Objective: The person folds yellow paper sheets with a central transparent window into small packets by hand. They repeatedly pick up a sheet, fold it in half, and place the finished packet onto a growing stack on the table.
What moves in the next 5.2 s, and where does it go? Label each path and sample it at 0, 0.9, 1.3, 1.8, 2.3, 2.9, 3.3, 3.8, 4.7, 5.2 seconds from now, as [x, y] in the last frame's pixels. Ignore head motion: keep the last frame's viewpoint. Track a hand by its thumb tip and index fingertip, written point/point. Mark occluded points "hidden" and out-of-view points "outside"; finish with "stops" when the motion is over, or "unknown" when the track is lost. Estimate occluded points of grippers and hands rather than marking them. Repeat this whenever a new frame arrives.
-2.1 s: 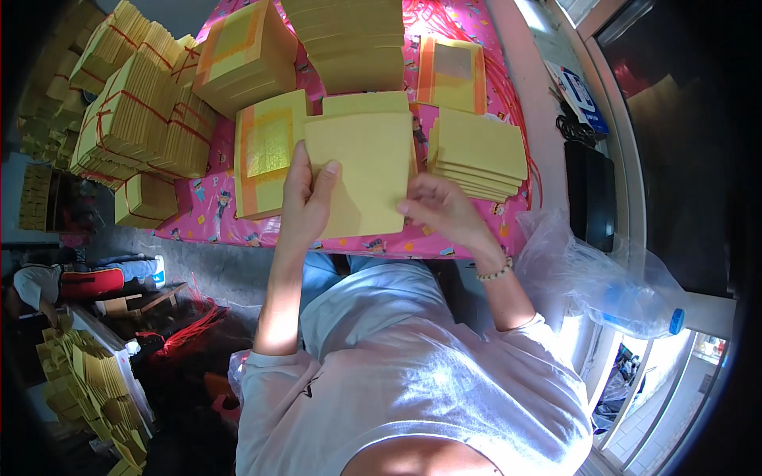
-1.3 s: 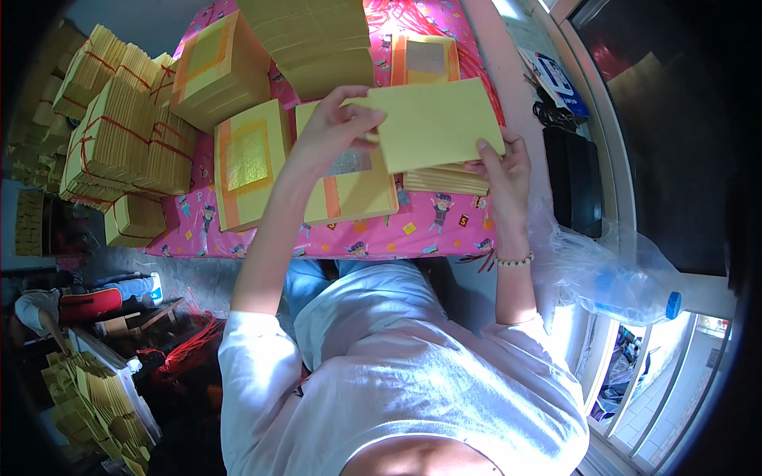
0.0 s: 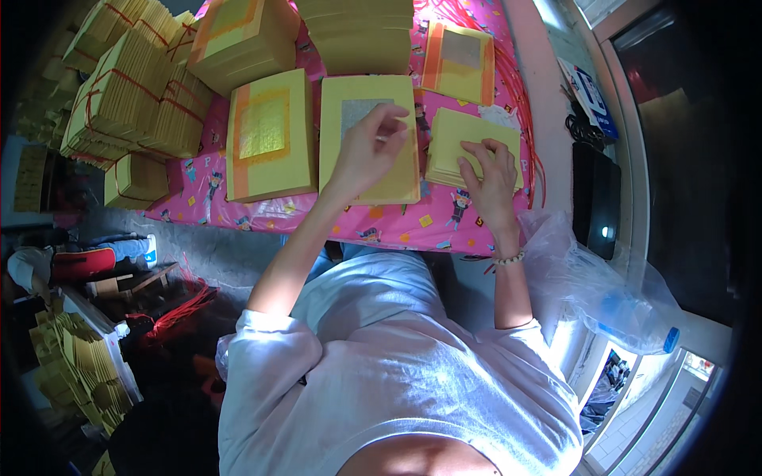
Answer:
folded yellow paper packet: [476, 140] [491, 129] stops
yellow paper sheet with silver square: [367, 137] [365, 136] [365, 136] [365, 135] [365, 125] [374, 136] [385, 151] [385, 153] [380, 149] [392, 152]
left hand: [405, 136]/[404, 116] [337, 201]/[339, 187] [338, 192]/[337, 189] [337, 191]/[337, 188] [340, 165]/[348, 151] [347, 172]/[347, 147] [365, 170]/[356, 134] [376, 159]/[365, 126] [365, 138]/[366, 119] [371, 150]/[361, 129]
right hand: [465, 162]/[469, 146] [381, 202]/[381, 182] [381, 191]/[382, 186] [380, 189]/[383, 185] [385, 167]/[385, 153] [367, 182]/[387, 124] [379, 177]/[387, 142] [390, 160]/[395, 137] [388, 148]/[386, 131] [397, 154]/[399, 136]

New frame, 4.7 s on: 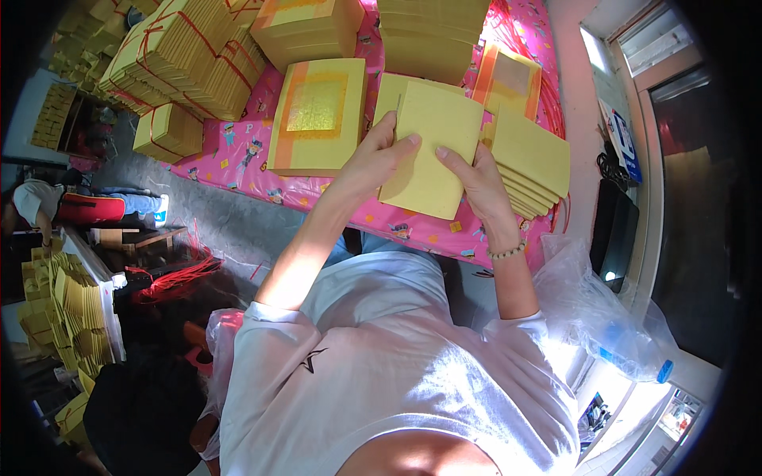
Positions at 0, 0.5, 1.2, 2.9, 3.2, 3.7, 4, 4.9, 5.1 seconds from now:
yellow paper sheet with silver square: [431, 149] [443, 152] [443, 154] [432, 161] [435, 157] [437, 149] [437, 197] [531, 153] [523, 162]
left hand: [421, 136]/[422, 119] [424, 147]/[417, 126] [423, 151]/[416, 133] [419, 140]/[421, 126] [420, 134]/[421, 119] [422, 131]/[420, 115] [428, 182]/[427, 165] [501, 127]/[485, 96] [492, 141]/[480, 112]
right hand: [439, 149]/[437, 134] [447, 157]/[450, 141] [447, 160]/[447, 143] [448, 177]/[439, 177] [446, 189]/[437, 190] [451, 195]/[445, 185] [463, 205]/[460, 196] [551, 177]/[567, 175] [543, 184]/[561, 178]

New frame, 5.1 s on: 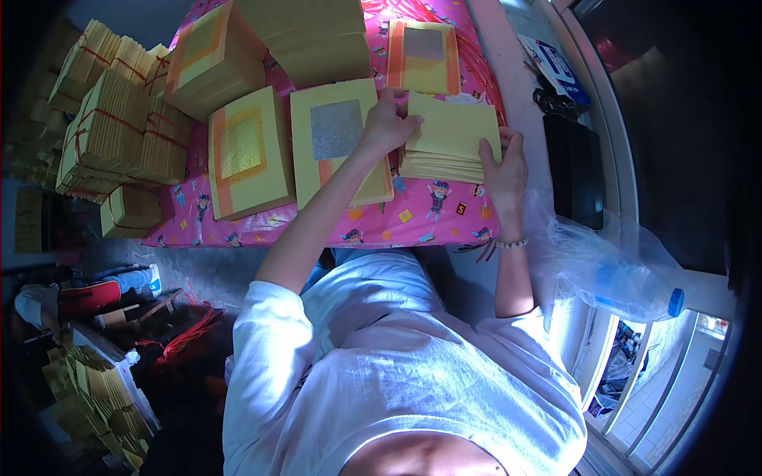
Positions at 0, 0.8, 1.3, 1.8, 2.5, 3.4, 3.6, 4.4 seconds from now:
yellow paper sheet with silver square: [452, 129] [446, 132] [451, 113] stops
yellow paper sheet with silver square: [338, 138] [338, 138] [338, 138] [336, 144] [336, 144] [337, 148] [351, 152] [355, 145]
left hand: [419, 118]/[399, 94] [410, 125]/[402, 107] [337, 185]/[333, 162] [326, 209]/[325, 185] [326, 211]/[324, 187] [311, 183]/[318, 166] [328, 189]/[330, 166] [334, 141]/[335, 121]
right hand: [484, 143]/[502, 130] [450, 153]/[462, 131] [450, 138]/[455, 121] [370, 202]/[370, 184] [367, 190]/[370, 186] [342, 184]/[373, 120] [345, 197]/[354, 143] [359, 150]/[363, 129]

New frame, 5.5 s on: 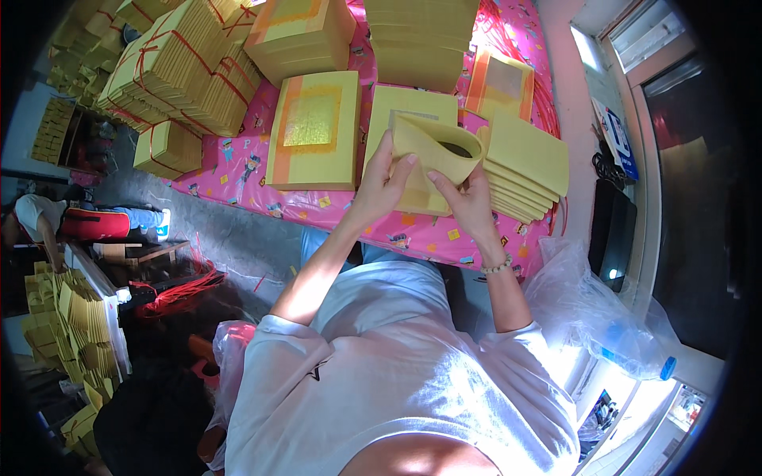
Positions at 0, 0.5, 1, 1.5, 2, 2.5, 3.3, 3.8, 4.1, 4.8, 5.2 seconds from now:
yellow paper sheet with silver square: [433, 157] [439, 160] [434, 163] [432, 167] [431, 176] [424, 168] [423, 154] [428, 167] [428, 181] [531, 141] [516, 165]
left hand: [414, 155]/[412, 129] [419, 153]/[419, 127] [412, 156]/[402, 139] [410, 158]/[402, 142] [406, 162]/[399, 148] [408, 154]/[411, 135] [409, 138]/[407, 123] [410, 148]/[405, 131] [414, 163]/[411, 140] [501, 113]/[486, 90] [487, 143]/[477, 125]
right hand: [432, 175]/[444, 145] [440, 165]/[438, 152] [445, 170]/[446, 150] [458, 162]/[454, 151] [475, 156]/[470, 155] [444, 179]/[439, 175] [436, 197]/[434, 196] [455, 190]/[453, 187] [462, 200]/[461, 193] [558, 169]/[573, 163] [543, 187]/[560, 180]

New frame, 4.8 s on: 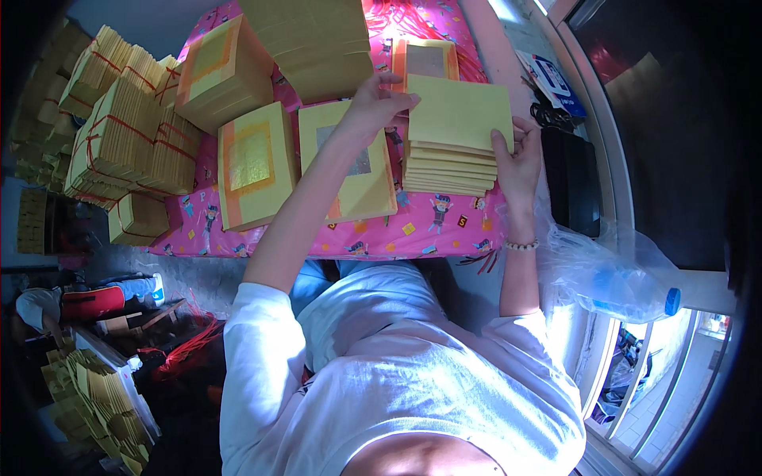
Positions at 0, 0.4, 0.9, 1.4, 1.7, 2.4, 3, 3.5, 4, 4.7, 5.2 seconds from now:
yellow paper sheet with silver square: [460, 114] [455, 142] [450, 144] [455, 126] [450, 123] [458, 121] stops
left hand: [416, 98]/[400, 80] [418, 131]/[404, 116] [415, 135]/[402, 113] [405, 114]/[408, 109] [379, 134]/[381, 124] [250, 233]/[235, 209] [239, 228]/[231, 209] [238, 227]/[231, 209] [241, 229]/[232, 211] [241, 206]/[241, 192] [249, 188]/[224, 170]
right hand: [494, 132]/[509, 121] [487, 155]/[504, 142] [485, 161]/[478, 152] [499, 140]/[489, 129] [490, 135]/[480, 122] [293, 212]/[285, 196] [286, 196]/[291, 195] [288, 191]/[294, 189] [284, 192]/[291, 190] [264, 185]/[275, 108] [255, 197]/[246, 159]

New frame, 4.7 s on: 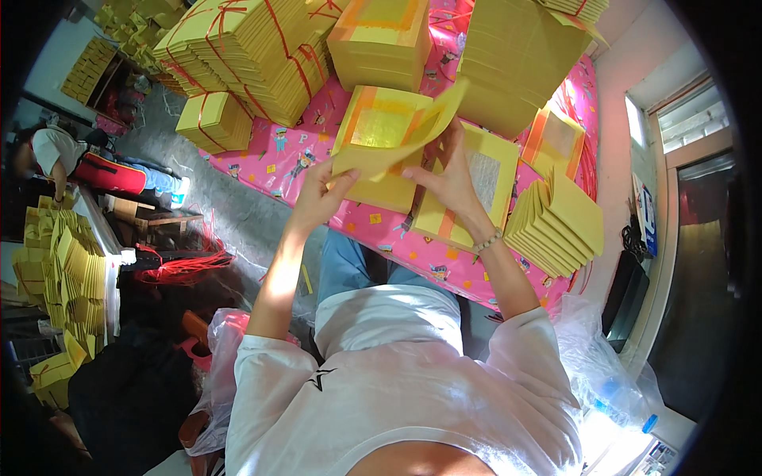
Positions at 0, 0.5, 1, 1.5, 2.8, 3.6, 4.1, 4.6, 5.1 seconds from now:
yellow paper sheet with gold square: [399, 145] [385, 147] [411, 163] [420, 161] [446, 175] [456, 188] [454, 187] [452, 199] [445, 193]
left hand: [357, 174]/[362, 160] [374, 161]/[359, 130] [393, 156]/[390, 133] [409, 145]/[411, 135] [426, 173]/[417, 152] [434, 190]/[422, 164] [430, 183]/[421, 161] [423, 197]/[417, 177] [424, 187]/[416, 162]
right hand: [401, 171]/[445, 106] [386, 177]/[391, 134] [414, 168]/[417, 142] [432, 149]/[427, 138] [445, 177]/[451, 156] [450, 202]/[456, 178] [455, 196]/[455, 174] [458, 212]/[457, 191] [461, 190]/[455, 176]

